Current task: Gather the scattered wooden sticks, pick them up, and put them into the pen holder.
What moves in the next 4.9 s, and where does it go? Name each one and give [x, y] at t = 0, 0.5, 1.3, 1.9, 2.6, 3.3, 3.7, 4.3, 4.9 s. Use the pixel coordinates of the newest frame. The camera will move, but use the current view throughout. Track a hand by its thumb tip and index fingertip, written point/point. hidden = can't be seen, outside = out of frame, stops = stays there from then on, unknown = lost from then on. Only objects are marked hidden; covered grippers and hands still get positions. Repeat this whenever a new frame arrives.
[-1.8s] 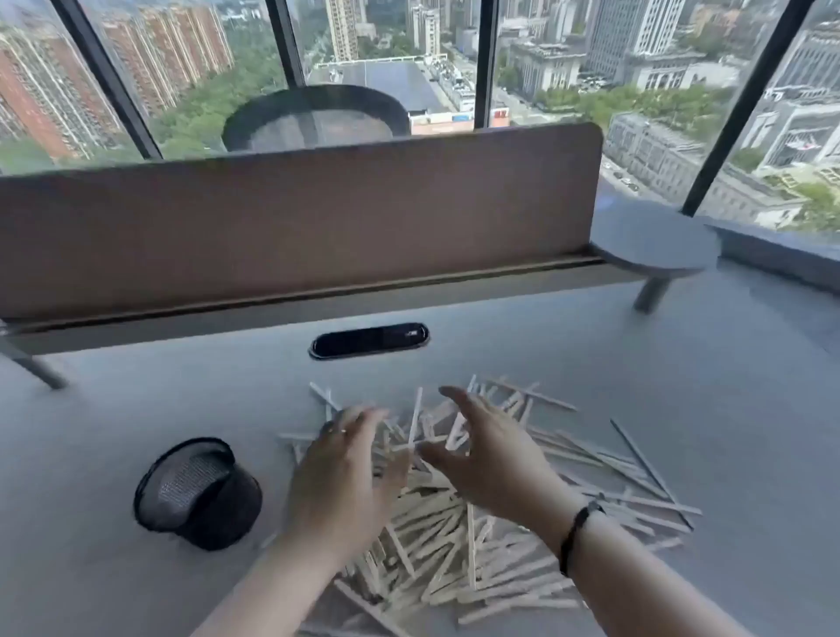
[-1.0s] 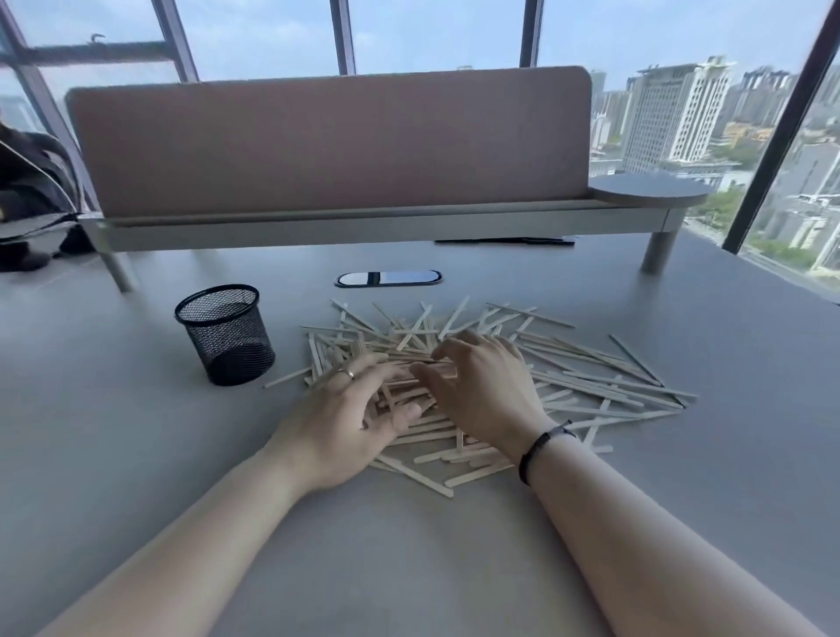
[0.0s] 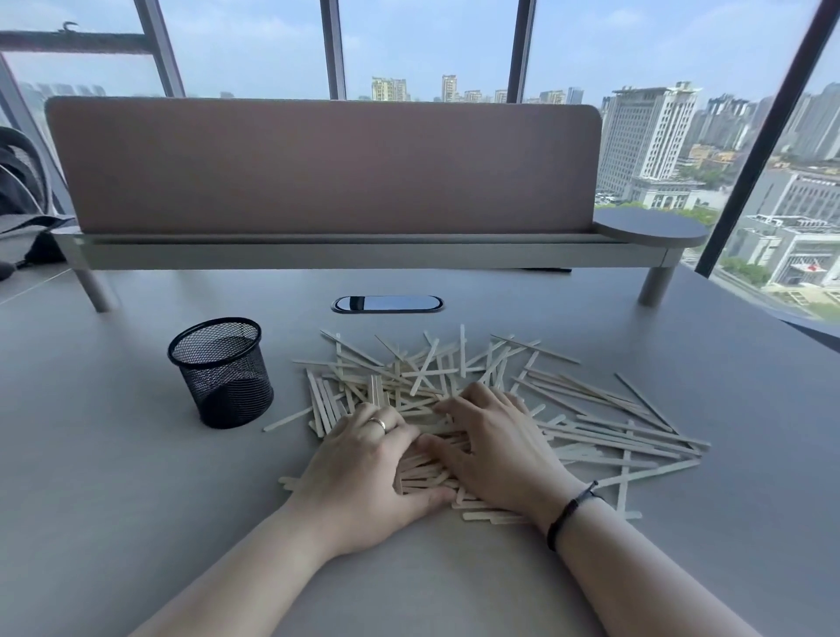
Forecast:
bunch of wooden sticks: hidden hidden [482, 439] [499, 425] [481, 395] [524, 368] [506, 383] [511, 403] [509, 402]
bunch of wooden sticks: hidden hidden hidden [383, 430] [352, 420] [376, 419] [423, 403] [432, 415] [425, 465]
left hand: [460, 493]/[431, 432] [434, 458]/[410, 453] [429, 445]/[404, 414] [414, 463]/[403, 450] [383, 379]/[366, 418] [387, 288]/[363, 368] [468, 373]/[447, 388] [503, 418]/[460, 395] [447, 461]/[440, 467]
right hand: [421, 435]/[432, 406] [415, 426]/[434, 427] [416, 410]/[467, 447] [439, 398]/[504, 425] [478, 352]/[482, 419] [477, 329]/[509, 395] [467, 357]/[495, 412] [489, 347]/[512, 405] [477, 356]/[505, 407]

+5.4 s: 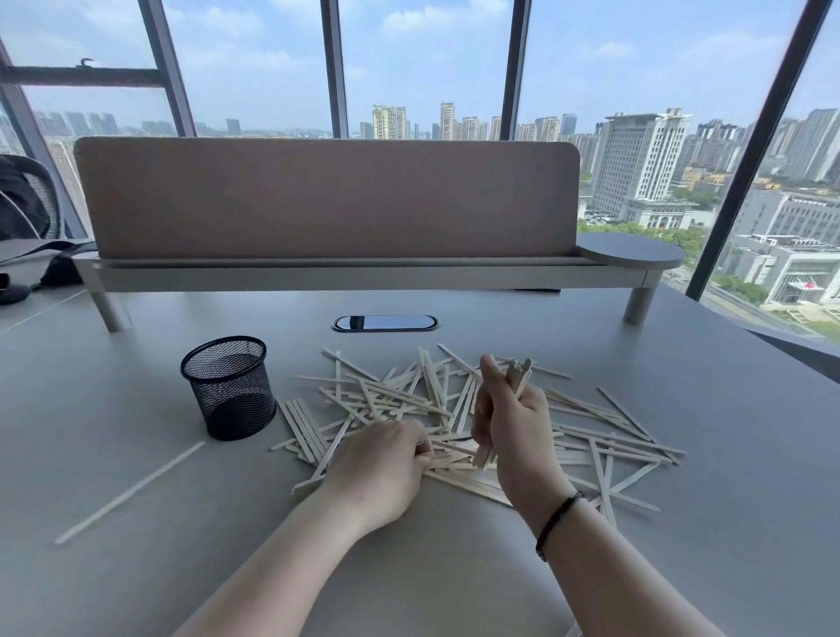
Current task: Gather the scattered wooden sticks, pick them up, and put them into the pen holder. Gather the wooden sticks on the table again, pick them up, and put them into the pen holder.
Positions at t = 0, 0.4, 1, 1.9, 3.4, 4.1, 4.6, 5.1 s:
bunch of wooden sticks: [503, 414] [498, 418] [482, 422] [441, 443] [241, 379] stops
bunch of wooden sticks: [400, 462] [384, 441] [391, 393] [336, 404] [205, 383] stops
single wooden stick: [130, 493] [55, 433] [55, 433] [55, 433] [51, 459] hidden hidden hidden
single wooden stick: hidden hidden hidden hidden hidden outside outside [458, 517]
left hand: [431, 442]/[429, 446] [400, 423]/[417, 416] [419, 381]/[391, 405] [372, 375]/[339, 430] [138, 440]/[106, 427] [379, 480]/[356, 437] [417, 461]/[392, 427] [410, 444]/[390, 405]
right hand: [480, 360]/[494, 415] [479, 362]/[489, 416] [430, 377]/[458, 419] [382, 422]/[425, 460] [199, 321]/[216, 302] [449, 566]/[426, 476] outside/[447, 504] [428, 474]/[441, 420]

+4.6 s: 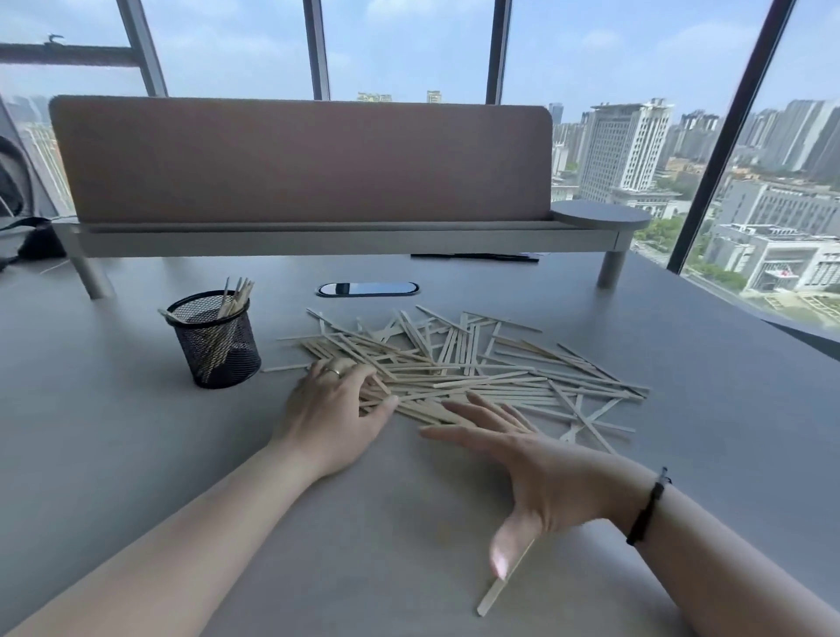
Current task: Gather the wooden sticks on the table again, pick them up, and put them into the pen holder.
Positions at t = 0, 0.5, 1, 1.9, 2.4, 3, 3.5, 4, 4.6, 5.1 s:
bunch of wooden sticks: hidden hidden hidden [343, 393] [347, 367] [304, 321] [323, 358] [319, 351] [289, 359] [287, 362]
single wooden stick: [512, 567] [432, 442] [431, 425] [429, 423] [429, 423] hidden hidden hidden hidden hidden
left hand: [395, 397]/[372, 373] [389, 382]/[371, 355] [390, 425]/[384, 349] [409, 408]/[377, 379] [385, 364]/[331, 378] [353, 296]/[307, 346] [354, 324]/[330, 367] [347, 311]/[323, 370] [326, 328]/[290, 377] [322, 329]/[288, 387]
right hand: [487, 568]/[420, 423] [404, 405]/[419, 363] [401, 392]/[425, 359] [406, 382]/[426, 363] [416, 366]/[436, 350] [387, 417]/[422, 390] [380, 421]/[424, 391] [384, 417]/[444, 402] [388, 414]/[449, 401] [403, 378]/[421, 396]

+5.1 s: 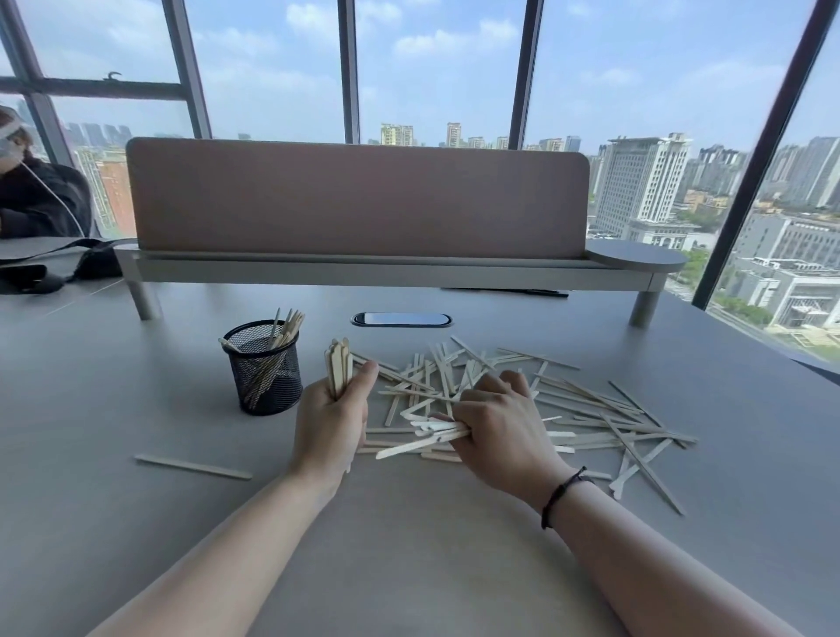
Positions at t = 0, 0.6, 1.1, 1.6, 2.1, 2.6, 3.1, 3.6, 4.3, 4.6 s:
bunch of wooden sticks: [343, 397] [346, 400] [350, 400] [347, 392] [360, 396] [334, 393] [330, 407] [334, 408] [239, 299] [247, 335]
bunch of wooden sticks: [472, 431] [455, 312] [460, 338] [443, 323] [429, 362] [392, 375] [393, 413] [393, 415] [278, 282] [272, 331]
left hand: [376, 365]/[342, 422] [377, 369]/[345, 414] [375, 362]/[346, 419] [381, 357]/[373, 410] [389, 395]/[392, 399] [359, 359]/[363, 398] [357, 357]/[361, 396] [358, 356]/[346, 404] [233, 228]/[244, 271] [231, 271]/[242, 293]
right hand: [449, 416]/[469, 435] [420, 267]/[432, 321] [429, 299]/[428, 320] [412, 268]/[407, 305] [398, 311]/[400, 341] [351, 354]/[370, 360] [351, 366]/[370, 417] [348, 364]/[367, 408] [257, 205]/[268, 247] [245, 268]/[252, 295]

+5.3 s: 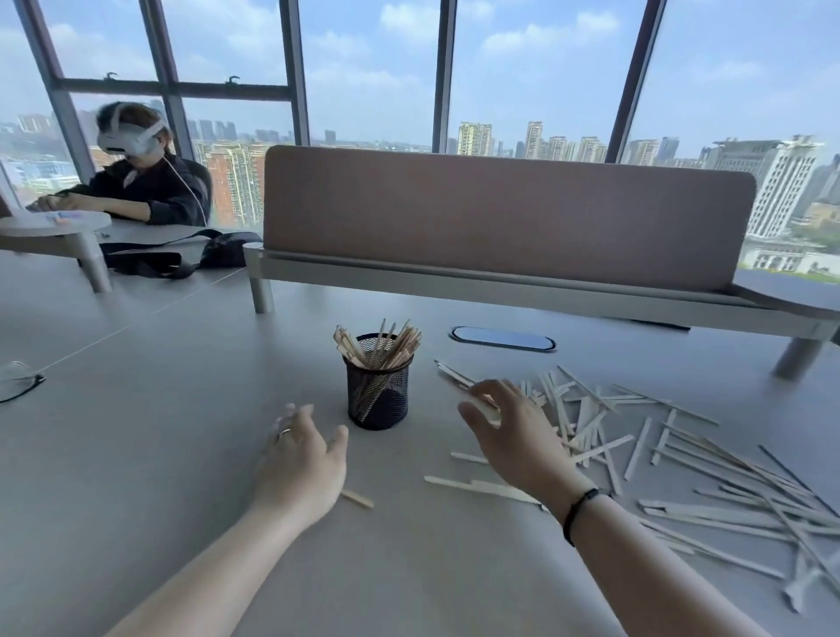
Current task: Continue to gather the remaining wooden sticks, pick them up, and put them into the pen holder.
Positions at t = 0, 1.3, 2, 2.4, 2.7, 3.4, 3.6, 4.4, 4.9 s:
single wooden stick: [325, 486] [529, 588] [521, 530] hidden hidden hidden hidden hidden hidden
pile of wooden sticks: [623, 460] [588, 459] [554, 453] [543, 457] [547, 461] [552, 467] [554, 469] [561, 472] [561, 472]
left hand: [335, 422]/[305, 406] [599, 598]/[566, 474] [545, 460]/[523, 412] [564, 440]/[522, 380] [545, 419]/[510, 388] [531, 519]/[539, 402] [555, 509]/[547, 404] [543, 468]/[546, 434] [526, 439]/[532, 420]
right hand: [464, 403]/[467, 393] [570, 498]/[593, 465] [593, 403]/[603, 387] [556, 406]/[561, 393] [567, 417]/[580, 418] [609, 400]/[623, 403] [593, 412]/[603, 411] [568, 459]/[571, 423] [566, 459]/[567, 418]

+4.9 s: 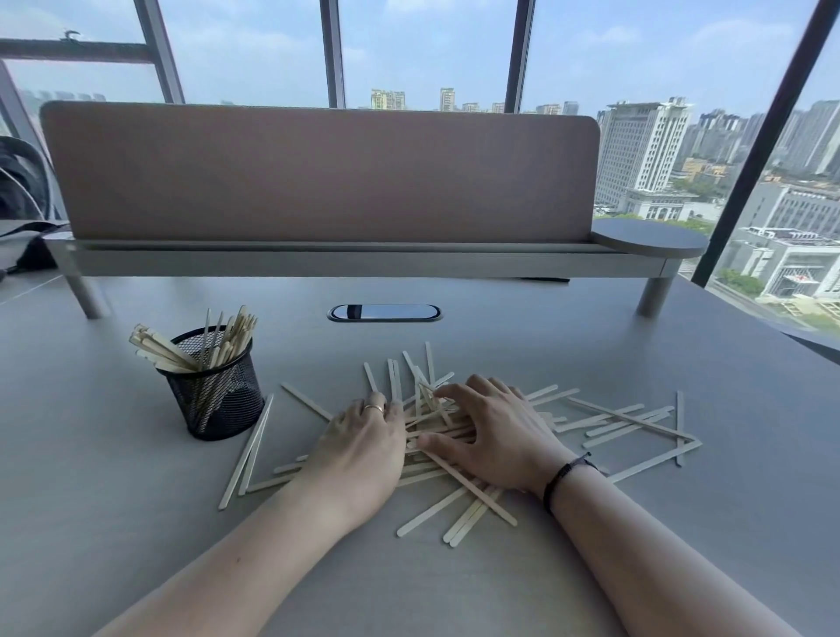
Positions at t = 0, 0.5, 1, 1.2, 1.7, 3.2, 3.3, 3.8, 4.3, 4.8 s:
bunch of wooden sticks: [381, 444] [380, 440] [380, 429] [369, 422] [365, 406] [334, 366] [327, 362] [325, 335] stops
bunch of wooden sticks: hidden hidden [456, 450] [455, 450] [452, 449] [447, 453] [446, 452] [439, 450] [436, 456] [446, 456]
left hand: [384, 421]/[397, 397] [382, 424]/[405, 400] [374, 420]/[391, 404] [363, 414]/[373, 417] [359, 390]/[349, 415] [358, 375]/[375, 379] [359, 363]/[366, 367] [389, 347]/[369, 347] [377, 338]/[377, 346] [356, 316]/[372, 335]
right hand: [420, 436]/[433, 389] [421, 437]/[444, 359] [421, 435]/[445, 358] [423, 433]/[449, 355] [424, 422]/[448, 352] [409, 497]/[416, 413] [406, 494]/[414, 415] [397, 478]/[429, 435] [414, 517]/[405, 429] [439, 481]/[431, 431]

